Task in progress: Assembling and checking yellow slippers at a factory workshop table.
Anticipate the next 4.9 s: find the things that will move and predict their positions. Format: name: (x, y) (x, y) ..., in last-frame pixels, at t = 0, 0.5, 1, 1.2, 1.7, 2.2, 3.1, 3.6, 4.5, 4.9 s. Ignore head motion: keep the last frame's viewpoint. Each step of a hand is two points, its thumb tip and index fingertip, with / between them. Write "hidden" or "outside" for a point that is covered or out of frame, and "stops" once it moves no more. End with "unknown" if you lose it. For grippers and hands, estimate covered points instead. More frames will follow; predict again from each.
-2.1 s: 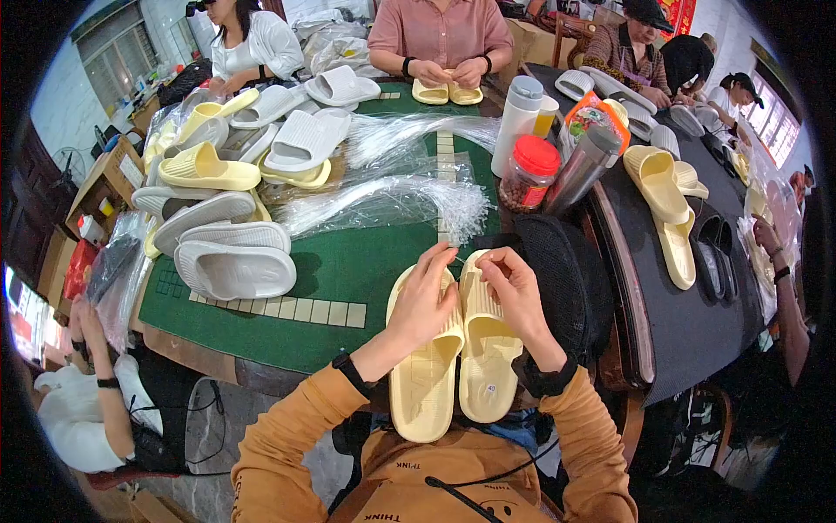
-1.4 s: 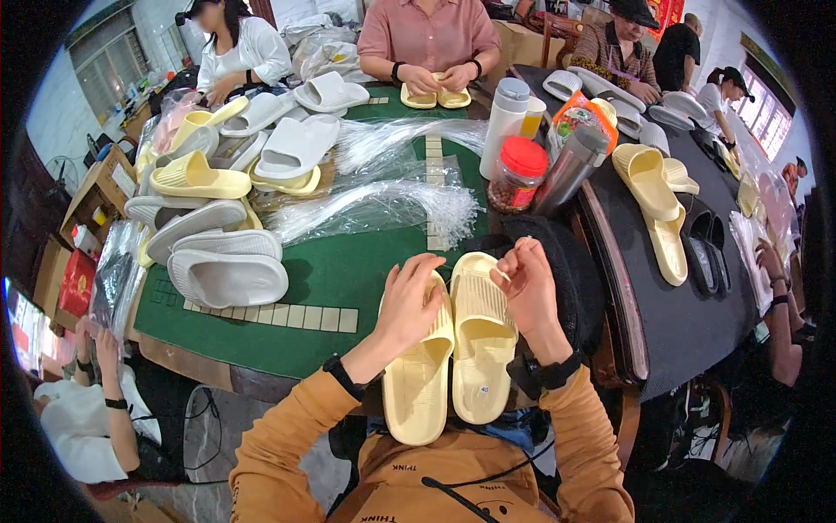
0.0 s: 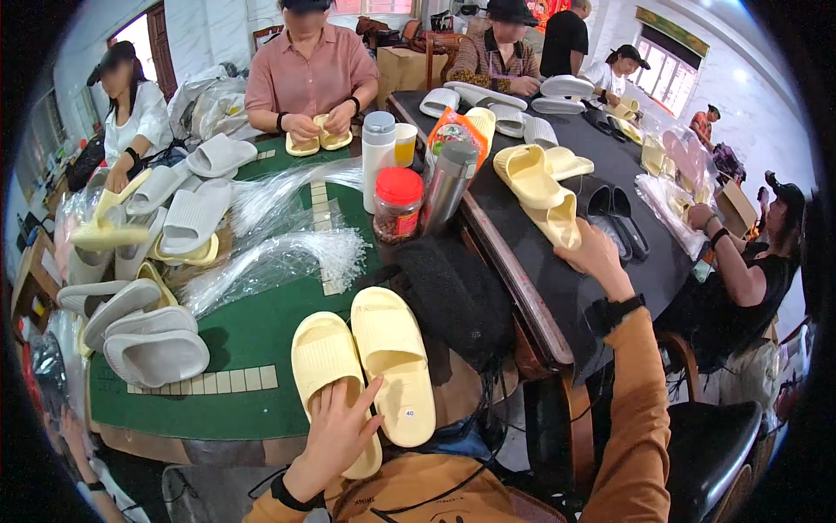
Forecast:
yellow slipper: (330, 380) (330, 380) (330, 379) (330, 380) (330, 379) (323, 378) (288, 394) (178, 359) (106, 381) (119, 402)
yellow slipper with size 40 sticker: (392, 366) (393, 366) (392, 364) (392, 365) (392, 365) (389, 371) (354, 383) (234, 340) (136, 364) (143, 382)
yellow slipper: (550, 205) (577, 288) (560, 261) (560, 261) (560, 280) (556, 288) (459, 376) (400, 382) (363, 370) (310, 358)
yellow slipper with size 36 sticker: (568, 163) (568, 163) (568, 163) (568, 163) (556, 230) (561, 244) (472, 303) (424, 344) (412, 341) (372, 346)
left hand: (378, 420)/(379, 377) (379, 419)/(373, 377) (382, 421)/(374, 376) (391, 418)/(378, 373) (391, 417)/(370, 369) (382, 417)/(380, 373) (378, 412)/(358, 373) (260, 365)/(228, 334) (137, 388)/(122, 368) (230, 382)/(216, 356)
right hand: (556, 251)/(577, 223) (616, 338)/(613, 289) (597, 258)/(589, 231) (582, 245)/(581, 197) (572, 255)/(574, 242) (569, 276)/(563, 245) (490, 347)/(479, 327) (423, 363)/(422, 355) (397, 356)/(408, 352) (377, 355)/(363, 339)

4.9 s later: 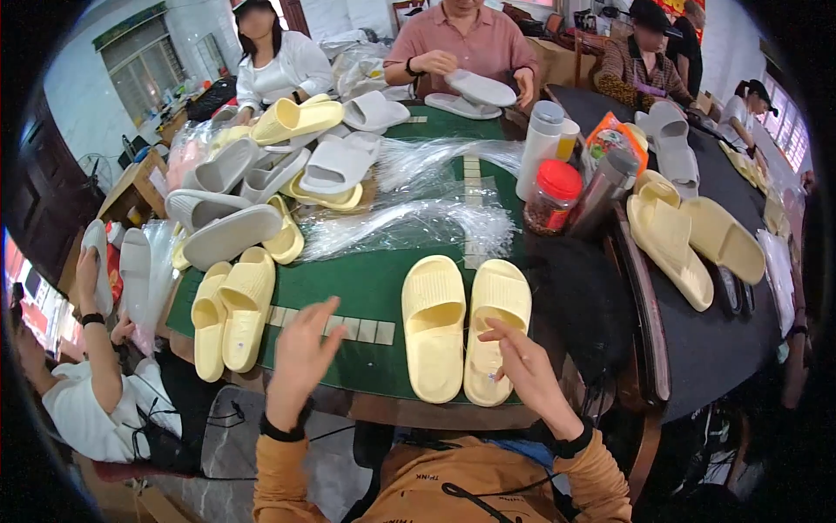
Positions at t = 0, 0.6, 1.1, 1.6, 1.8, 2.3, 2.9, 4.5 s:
yellow slipper: (434, 327) (431, 320) (435, 319) (439, 348) (437, 347) (441, 347) (441, 347) (437, 355)
yellow slipper with size 36 sticker: (496, 329) (511, 334) (495, 325) (501, 356) (500, 356) (503, 350) (503, 350) (500, 356)
left hand: (340, 330)/(334, 301) (485, 388)/(502, 342) (482, 353)/(472, 313) (481, 395)/(480, 353) (475, 396)/(481, 366) (472, 404)/(485, 370) (464, 400)/(463, 389) (449, 380)/(439, 377)
right hand: (502, 340)/(491, 321) (711, 350)/(676, 337) (645, 325)/(656, 302) (655, 195)/(659, 169) (567, 222)/(564, 195) (504, 389)/(490, 373) (633, 382)/(619, 392) (508, 390)/(505, 374)

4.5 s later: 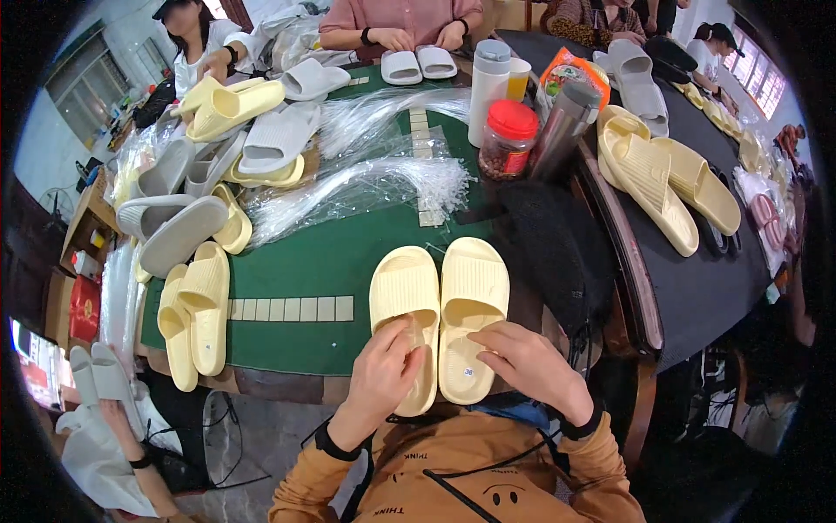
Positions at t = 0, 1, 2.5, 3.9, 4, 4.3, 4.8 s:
yellow slipper: (404, 324) (406, 323) (415, 338) stops
thin clear plastic tie: hidden (423, 209) (413, 256) (426, 252) stops
left hand: (420, 350)/(410, 347) (429, 341)/(416, 338) (404, 298)/(409, 276) (422, 258)/(420, 257) stops
right hand: (485, 354)/(480, 337) (420, 242)/(428, 233) (429, 257)/(427, 253) (436, 248)/(432, 245) (436, 248)/(432, 245) (438, 248)/(434, 245) (432, 252)/(433, 250)

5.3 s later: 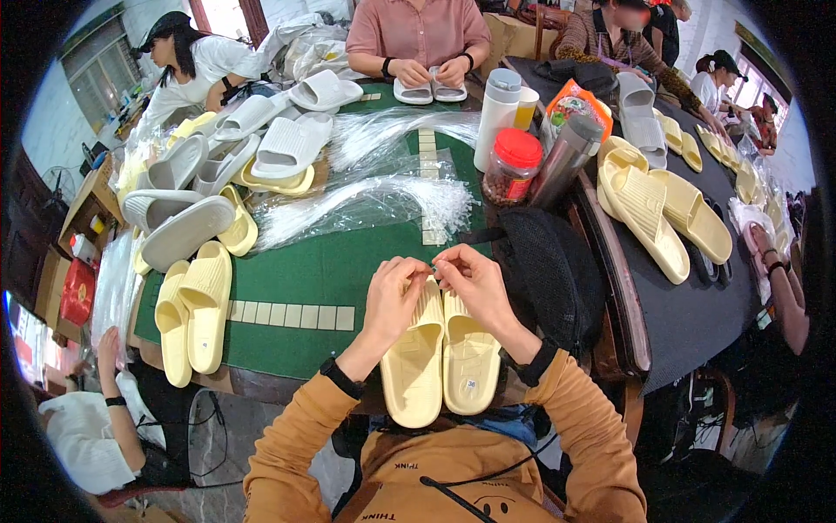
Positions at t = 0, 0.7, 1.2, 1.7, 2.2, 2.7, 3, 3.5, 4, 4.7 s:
thin clear plastic tie: (432, 268) (431, 267) (428, 265) (419, 265) (418, 266) (407, 260) (406, 257) (410, 274) (416, 274) (429, 274)
left hand: (421, 275)/(422, 271) (417, 276)/(420, 270) (415, 274)/(419, 267) (414, 274)/(415, 268) (409, 275)/(411, 271) (401, 265)/(404, 253) (400, 268)/(403, 255) (407, 271)/(404, 269) (414, 274)/(409, 273) (423, 276)/(421, 272)
right hand: (441, 262)/(438, 262) (438, 258)/(438, 256) (432, 265)/(430, 263) (428, 266)/(427, 260) (428, 266)/(429, 260) (420, 267)/(419, 261) (421, 264)/(428, 254) (476, 371)/(478, 364) (543, 477)/(543, 453) (533, 462)/(514, 441)

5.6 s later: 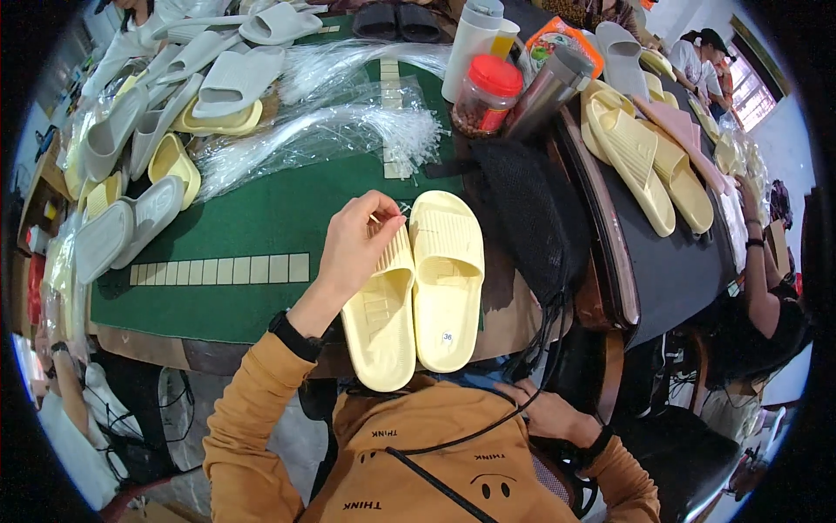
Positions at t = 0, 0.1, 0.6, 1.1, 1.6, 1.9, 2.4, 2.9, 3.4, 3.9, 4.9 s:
thin clear plastic tie: (401, 214) (400, 213) (406, 213) (405, 214) (414, 230) (412, 223) (402, 229) (389, 234) (375, 221) (375, 210) (398, 210)
left hand: (397, 218)/(391, 215) (397, 219)/(390, 217) (403, 218)/(396, 214) (400, 217)/(393, 215) (410, 234)/(400, 229) (411, 229)/(401, 224) (399, 238)/(391, 231) (381, 241)/(378, 235) (365, 218)/(364, 216) (367, 210)/(365, 208) (388, 222)/(385, 214)
right hand: (516, 421)/(503, 392) (522, 413)/(510, 386) (505, 368)/(502, 358) (502, 378)/(500, 370) (500, 375)/(497, 368) (500, 372)/(497, 366) (482, 372)/(477, 367) (485, 369)/(478, 365) (525, 415)/(521, 414) (505, 377)/(500, 375) (410, 208)/(410, 191)

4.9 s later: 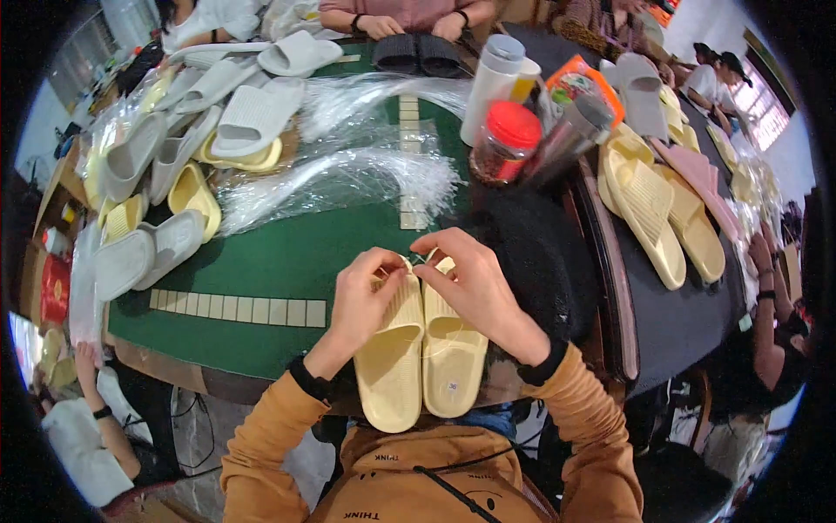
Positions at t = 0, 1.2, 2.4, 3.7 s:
yellow slipper: (391, 349) (391, 349) (382, 326) (382, 322)
left hand: (401, 272)/(399, 264) (394, 265)/(395, 256) (428, 377)/(432, 337) (428, 373)/(430, 336)
right hand: (421, 267)/(422, 249) (417, 260)/(416, 255) (435, 238)/(429, 240) (754, 257)/(753, 250)

